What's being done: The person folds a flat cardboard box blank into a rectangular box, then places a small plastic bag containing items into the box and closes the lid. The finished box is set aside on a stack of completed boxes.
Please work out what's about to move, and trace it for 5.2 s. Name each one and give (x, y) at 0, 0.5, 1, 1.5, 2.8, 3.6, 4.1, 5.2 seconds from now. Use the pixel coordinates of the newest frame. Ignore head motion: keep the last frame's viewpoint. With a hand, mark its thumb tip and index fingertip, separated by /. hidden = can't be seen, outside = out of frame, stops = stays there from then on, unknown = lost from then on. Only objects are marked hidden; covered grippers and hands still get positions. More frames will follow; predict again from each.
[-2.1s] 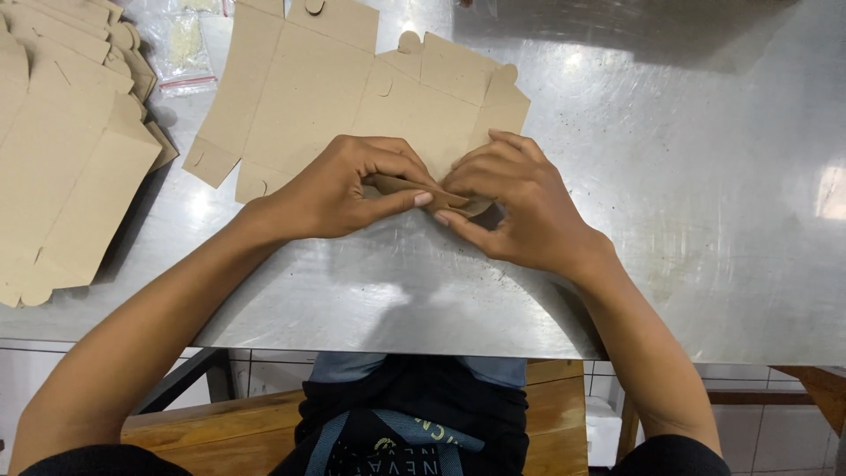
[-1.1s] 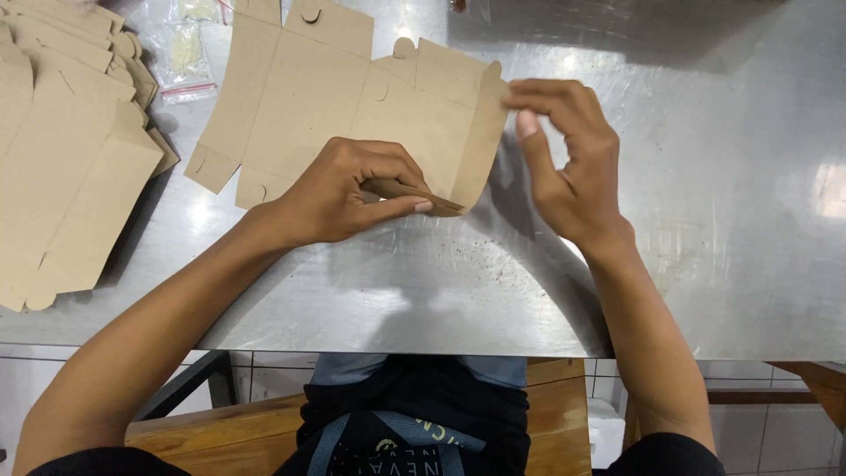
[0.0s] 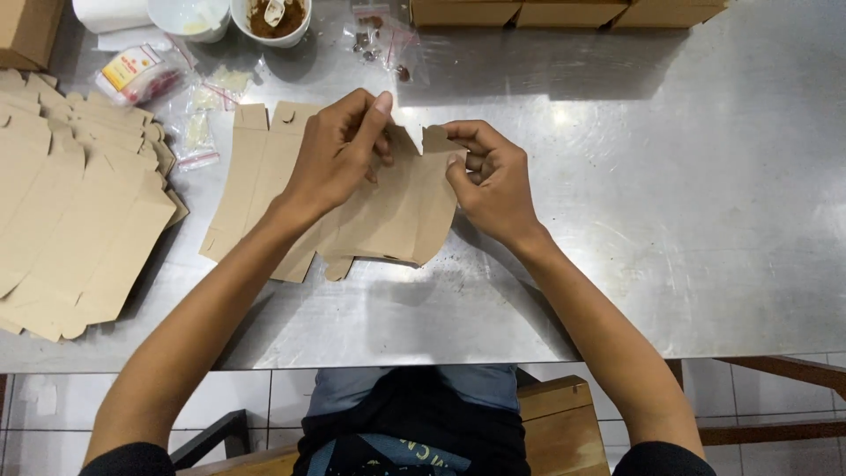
brown cardboard box blank: (354, 205) (365, 115) (367, 123) (357, 164) (346, 150) (357, 112) (360, 128) (372, 169)
left hand: (391, 101)/(389, 138) (386, 172)/(349, 143) (390, 196)/(390, 179) (385, 189)/(394, 180) (383, 200)/(379, 168) (379, 228)/(380, 178) (394, 210)/(399, 195) (387, 201)/(386, 198)
right hand: (451, 156)/(441, 134) (436, 173)/(426, 145) (410, 207)/(427, 203) (421, 210)/(442, 216) (389, 238)/(399, 132) (448, 164)/(445, 164) (470, 145)/(441, 168) (415, 196)/(428, 202)

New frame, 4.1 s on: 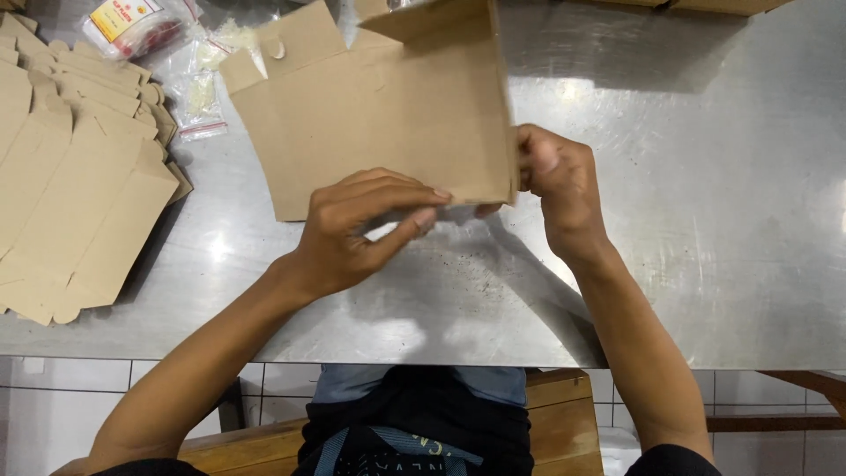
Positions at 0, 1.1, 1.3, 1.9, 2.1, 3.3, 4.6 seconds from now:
brown cardboard box blank: (403, 119) (410, 165) (410, 165) (407, 163) (405, 164) (391, 150) (393, 148)
left hand: (434, 215)/(441, 199) (427, 204)/(423, 198) (426, 208)/(423, 198) (431, 216)/(428, 189) (434, 215)/(432, 183) (384, 178)/(387, 198) (412, 196)/(400, 163)
right hand: (538, 153)/(486, 168) (456, 199)/(469, 205) (465, 195)/(477, 204) (457, 193)/(464, 192) (452, 189)/(453, 181) (427, 242)/(468, 130) (477, 197)/(458, 160)

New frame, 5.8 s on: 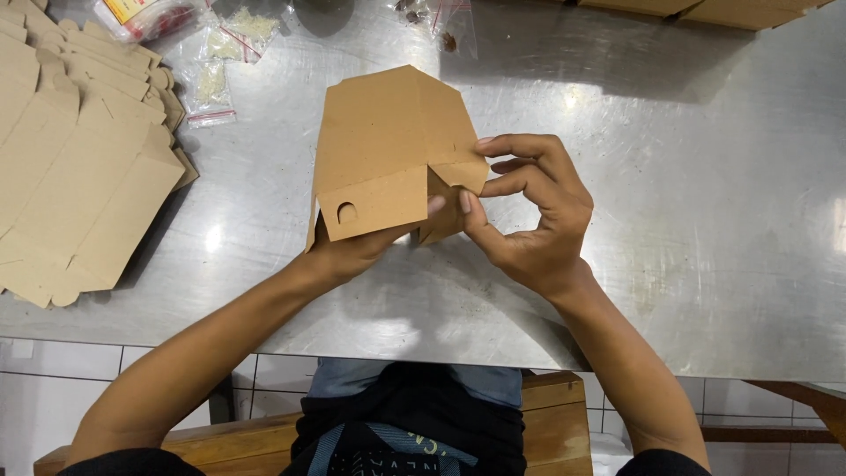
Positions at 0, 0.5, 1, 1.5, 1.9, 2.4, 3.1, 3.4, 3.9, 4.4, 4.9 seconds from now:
brown cardboard box blank: (399, 152) (402, 149) (393, 148) (387, 142) (349, 161) (353, 113) (396, 108) (411, 91) (409, 82) (396, 92) (394, 99)
left hand: (436, 202)/(426, 173) (437, 198)/(431, 150) (433, 194)/(420, 141) (438, 195)/(425, 140) (437, 197)/(417, 146) (484, 171)/(454, 141) (472, 217)/(451, 168) (448, 152)/(450, 144) (432, 127)/(437, 117) (452, 154)/(453, 142) (454, 161)/(453, 150)
right hand: (462, 189)/(480, 192) (481, 195)/(494, 173) (420, 227)/(460, 131) (433, 190)/(445, 149) (398, 222)/(448, 155) (426, 217)/(475, 113) (494, 151)/(496, 148) (507, 139)/(512, 136) (487, 162)/(492, 153) (481, 154)/(480, 147) (478, 154)/(481, 146)

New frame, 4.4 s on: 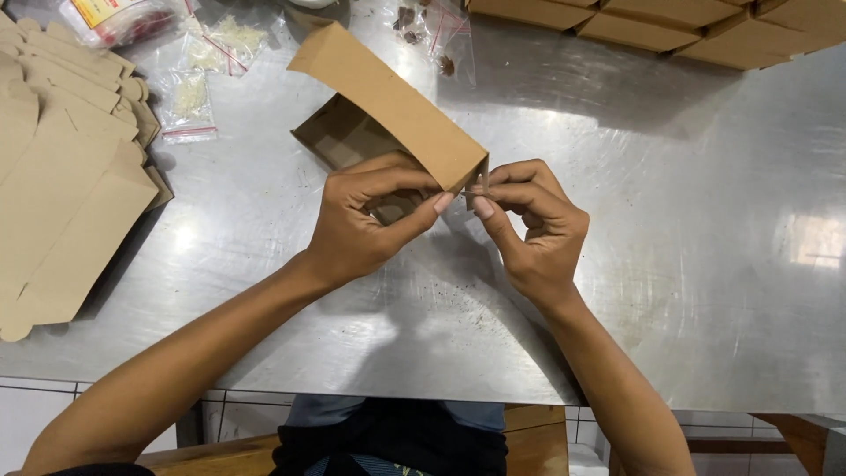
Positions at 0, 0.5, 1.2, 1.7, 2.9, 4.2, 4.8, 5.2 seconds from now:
brown cardboard box blank: (393, 130) (390, 136) (393, 133) (394, 135) (428, 123) (481, 147) (477, 155) (526, 184)
left hand: (449, 197)/(451, 186) (452, 204)/(451, 193) (456, 210)/(457, 202) (463, 220)/(452, 199) (451, 211)/(461, 196) (395, 125)/(399, 104) (379, 131)/(377, 105) (429, 172)/(430, 168)
right hand: (478, 196)/(478, 188) (475, 195)/(479, 186) (462, 211)/(477, 200) (459, 216)/(470, 196) (449, 214)/(508, 154) (551, 160)/(601, 100) (555, 178)/(598, 146) (478, 213)/(465, 204)

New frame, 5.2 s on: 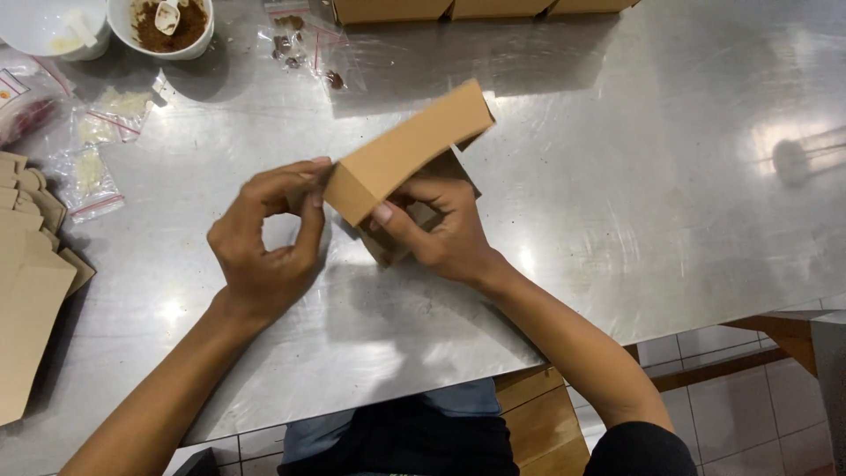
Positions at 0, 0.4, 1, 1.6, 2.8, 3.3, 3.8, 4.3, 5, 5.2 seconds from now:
brown cardboard box blank: (410, 169) (400, 165) (396, 163) (412, 171) (412, 176) (403, 205) (328, 173) (325, 173) (324, 214) (343, 225)
left hand: (316, 182)/(311, 178) (312, 188)/(318, 189) (313, 189)/(317, 185) (343, 203)/(335, 192) (344, 203)/(349, 191) (328, 187)/(320, 174) (219, 135)/(209, 134) (236, 133)/(202, 133) (250, 133)/(270, 155) (258, 153)/(276, 168)
right hand: (371, 207)/(362, 203) (394, 212)/(372, 200) (373, 205)/(388, 197) (369, 204)/(374, 200) (361, 210)/(368, 200) (364, 217)/(356, 212) (322, 279)/(304, 268) (356, 268)/(319, 278) (319, 299)/(287, 298) (332, 161)/(294, 149)

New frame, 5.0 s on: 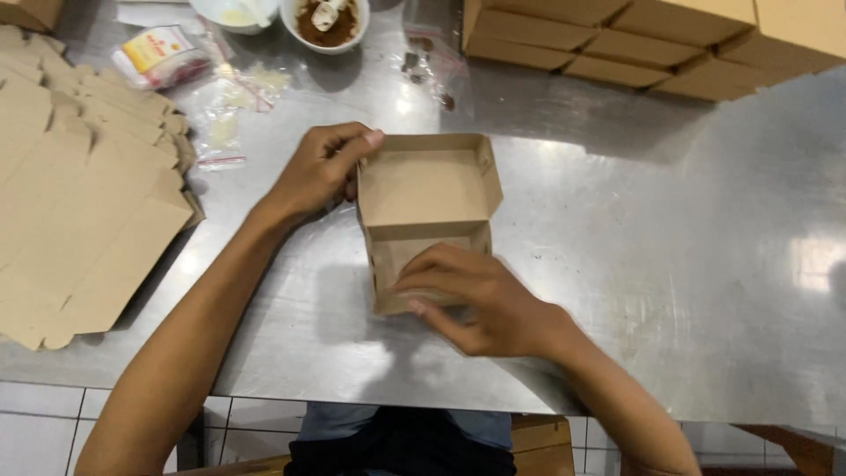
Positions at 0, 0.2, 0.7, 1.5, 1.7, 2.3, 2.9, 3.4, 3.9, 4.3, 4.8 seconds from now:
brown cardboard box blank: (428, 222) (432, 235) (399, 254) (399, 229) (402, 225) (403, 226) (397, 228) (414, 227) (405, 239) (404, 225) (410, 223)
small zip bag of brown pieces: (418, 70) (418, 70) (416, 59) (408, 225) (385, 265) (379, 274) stops
small zip bag of pale shreds: (221, 138) (221, 138) (221, 138) (221, 138) (221, 138) (221, 138) (221, 138) (225, 161) (220, 212) (393, 284) (407, 275)
left hand: (378, 134)/(384, 156) (379, 152)/(387, 168) (375, 153)/(366, 183) (356, 129)/(342, 167) (356, 127)/(340, 166) (362, 128)/(354, 164) (363, 131)/(358, 166) (372, 129)/(368, 156) (368, 129)/(358, 162) (364, 128)/(353, 165) (360, 130)/(348, 165)
right hand: (415, 297)/(390, 289) (461, 180)/(434, 162) (412, 75)/(422, 71) (426, 226)/(412, 214) (386, 268)/(377, 253) (400, 304)/(376, 302) (297, 232)/(268, 233) (249, 159)/(249, 171) (233, 199)/(236, 203) (421, 285)/(408, 277) (418, 268)/(406, 242)

